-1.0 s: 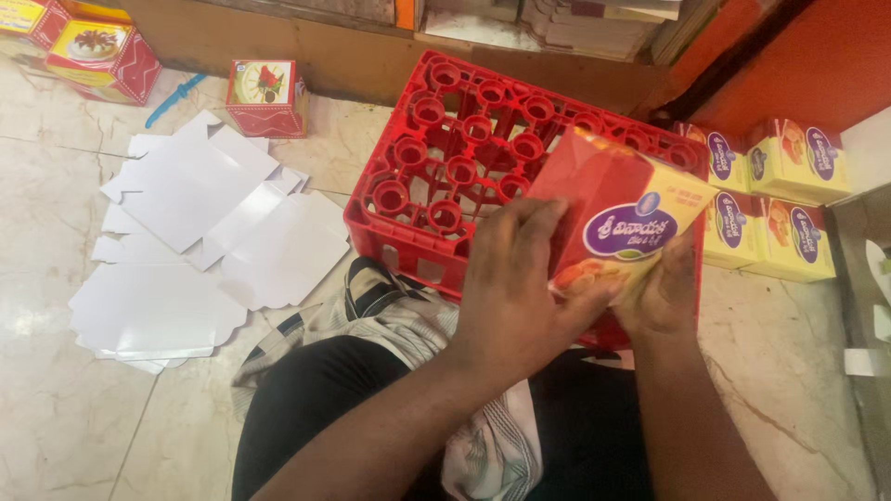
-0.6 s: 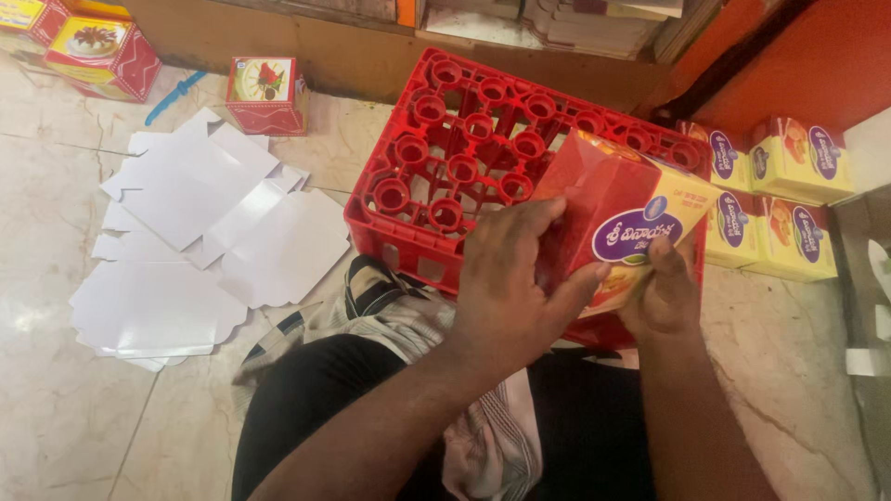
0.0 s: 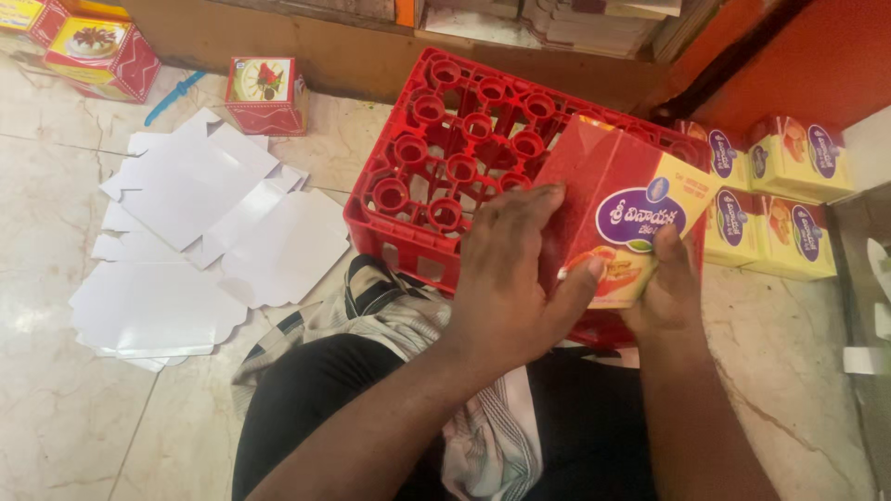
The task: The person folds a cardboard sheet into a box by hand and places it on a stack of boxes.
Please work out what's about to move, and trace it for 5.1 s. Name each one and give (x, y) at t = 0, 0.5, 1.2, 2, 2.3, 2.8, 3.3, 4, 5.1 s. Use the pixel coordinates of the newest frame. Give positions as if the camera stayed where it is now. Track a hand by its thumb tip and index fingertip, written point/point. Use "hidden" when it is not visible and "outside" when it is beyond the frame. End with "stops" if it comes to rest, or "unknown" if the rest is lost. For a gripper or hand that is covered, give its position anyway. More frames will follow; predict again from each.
red and yellow printed sweet box: (624, 216) (634, 205) (579, 194) (572, 194) (567, 195) (569, 189) (794, 150) (802, 228) hidden
left hand: (596, 266)/(551, 199) (602, 296)/(574, 197) (523, 208)/(521, 184) (533, 235)/(518, 201) (518, 226)/(496, 180) (512, 218)/(509, 196) (535, 229)/(521, 210) (557, 235)/(537, 226) (467, 187)/(452, 194)
right hand: (671, 233)/(643, 192) (692, 213)/(647, 189) (639, 236)/(635, 210) (625, 235)/(613, 229) (621, 234)/(611, 207) (591, 243)/(607, 204) (770, 210)/(807, 192) (748, 256)/(789, 259) (556, 183)/(566, 150)

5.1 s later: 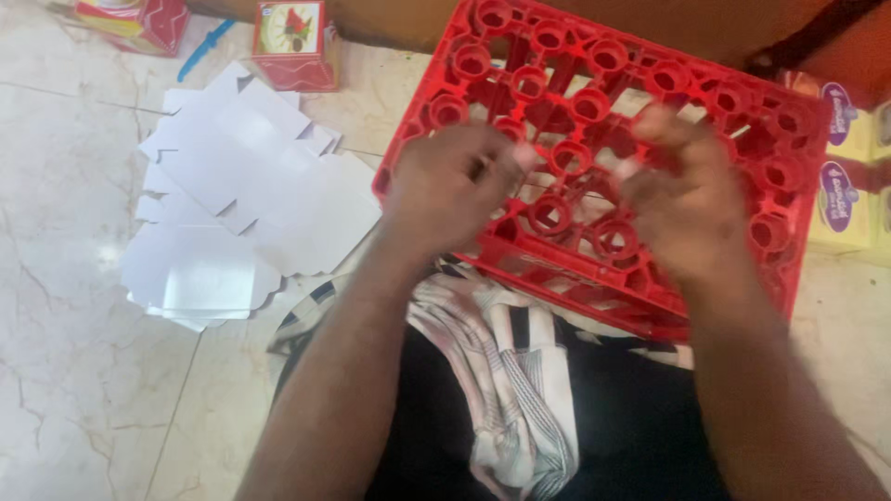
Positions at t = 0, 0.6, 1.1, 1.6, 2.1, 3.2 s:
flat die-cut cardboard sheet with white back: (271, 174) (271, 174) (260, 173) (242, 162) (189, 119) (462, 98)
left hand: (515, 168)/(496, 174) (370, 252)/(340, 210) (356, 220)/(346, 204) (302, 186)/(299, 186) (235, 173)/(230, 178) (436, 230)/(447, 208)
right hand: (625, 165)/(642, 123) (492, 260)/(504, 208) (490, 261)/(501, 209) (490, 258)/(504, 210) (488, 257)/(501, 207) (556, 238)/(576, 211)

